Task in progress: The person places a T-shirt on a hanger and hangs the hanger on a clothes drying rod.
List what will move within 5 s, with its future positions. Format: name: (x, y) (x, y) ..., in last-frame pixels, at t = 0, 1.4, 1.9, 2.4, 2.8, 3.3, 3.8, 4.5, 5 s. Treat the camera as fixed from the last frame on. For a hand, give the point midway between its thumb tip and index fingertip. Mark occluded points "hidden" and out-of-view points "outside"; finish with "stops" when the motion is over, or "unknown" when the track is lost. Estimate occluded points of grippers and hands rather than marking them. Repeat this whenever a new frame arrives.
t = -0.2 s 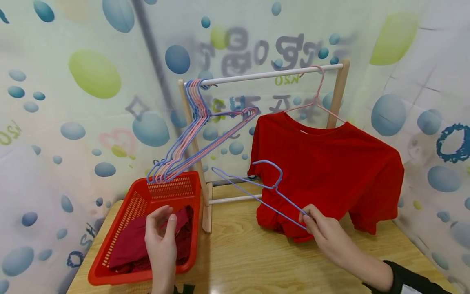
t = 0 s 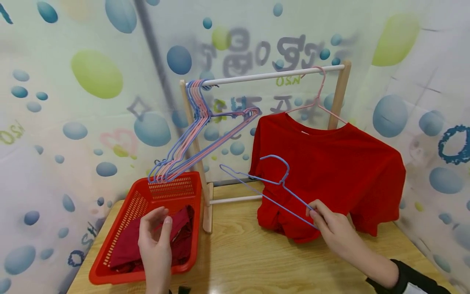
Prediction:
blue wire hanger: (278, 193) (297, 188) (294, 190) (298, 191) (302, 189) (309, 184) (320, 182) (317, 184) (315, 186)
maroon printed T-shirt: (170, 238) (170, 238) (162, 240) (161, 240) (162, 233) (191, 212) (240, 213) (238, 243) (236, 240)
left hand: (172, 211) (164, 235) (163, 236) (158, 233) (163, 215) (189, 190) (227, 194) (232, 209) (230, 200)
right hand: (314, 215) (335, 206) (333, 208) (336, 208) (340, 207) (347, 205) (357, 202) (354, 205) (351, 207)

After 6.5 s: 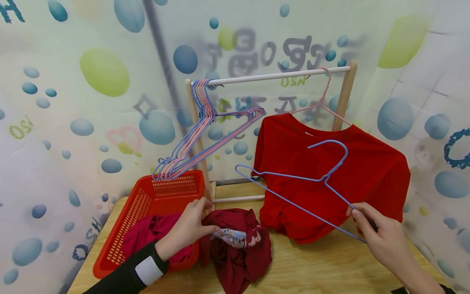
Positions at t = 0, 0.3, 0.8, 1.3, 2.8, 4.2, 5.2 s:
blue wire hanger: (318, 190) (317, 190) (316, 194) (315, 194) (334, 202) (329, 203) (314, 205)
left hand: (221, 219) (211, 233) (212, 235) (214, 228) (223, 188) (227, 189) (238, 196)
right hand: (356, 214) (355, 214) (353, 215) (352, 214) (370, 218) (363, 218) (349, 216)

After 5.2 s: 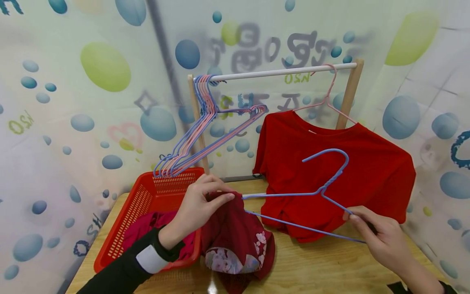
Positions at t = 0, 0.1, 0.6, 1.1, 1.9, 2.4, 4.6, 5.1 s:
blue wire hanger: (317, 204) (314, 204) (308, 204) (307, 204) (305, 203) (300, 204) (259, 184) (255, 178)
maroon printed T-shirt: (235, 241) (235, 241) (235, 243) (235, 244) (235, 243) (235, 244) (236, 233) (237, 230)
left hand: (240, 195) (241, 196) (242, 202) (245, 203) (246, 201) (248, 203) (248, 182) (243, 176)
right hand: (353, 216) (351, 216) (346, 214) (344, 214) (341, 214) (337, 214) (358, 203) (262, 215)

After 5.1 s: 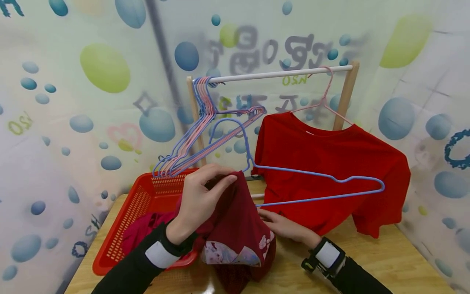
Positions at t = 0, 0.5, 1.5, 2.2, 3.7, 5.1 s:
blue wire hanger: (253, 178) (223, 159) (212, 176) (224, 184) (234, 189) (241, 189)
maroon printed T-shirt: (235, 229) (245, 216) (259, 223) (261, 228) (255, 236) (259, 236)
left hand: (241, 176) (210, 165) (204, 184) (218, 191) (227, 192) (235, 191)
right hand: (260, 215) (313, 176) (351, 176) (338, 182) (313, 192) (305, 194)

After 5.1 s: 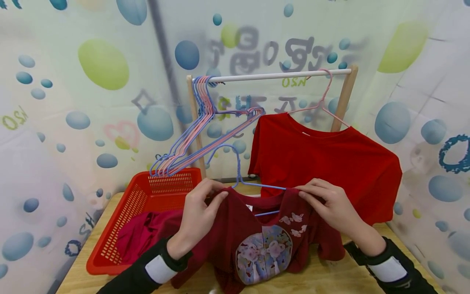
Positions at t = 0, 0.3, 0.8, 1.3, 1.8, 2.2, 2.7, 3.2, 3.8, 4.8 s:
blue wire hanger: (239, 189) (243, 191) (246, 191) (248, 191) (251, 192) (254, 193) (257, 194) (270, 189) (285, 186) (295, 178)
maroon printed T-shirt: (257, 237) (257, 237) (257, 238) (258, 237) (258, 238) (258, 238) (259, 238) (261, 237) (262, 234) (266, 228)
left hand: (234, 191) (238, 192) (240, 193) (242, 193) (245, 194) (248, 195) (251, 195) (248, 191) (199, 215) (210, 192)
right hand: (303, 195) (299, 195) (296, 195) (291, 193) (287, 193) (284, 194) (282, 194) (294, 189) (310, 188) (318, 181)

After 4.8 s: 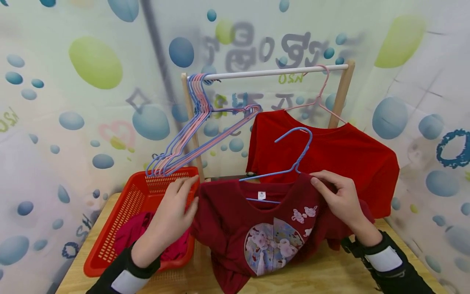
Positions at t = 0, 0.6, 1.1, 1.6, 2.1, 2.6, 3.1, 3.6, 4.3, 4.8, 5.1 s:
blue wire hanger: (292, 176) (267, 183) (261, 183) (254, 182) (245, 180) (243, 179) (244, 180) (252, 184) (264, 185) (264, 186) (276, 177)
maroon printed T-shirt: (264, 227) (258, 233) (256, 234) (257, 233) (256, 230) (257, 228) (258, 230) (259, 232) (262, 234) (264, 234) (268, 229)
left hand: (207, 191) (224, 196) (221, 196) (216, 195) (210, 195) (208, 195) (208, 194) (213, 197) (225, 194) (233, 192) (225, 187)
right hand: (316, 179) (291, 184) (292, 188) (307, 192) (332, 190) (345, 190) (353, 197) (334, 194) (321, 199) (325, 200) (336, 199)

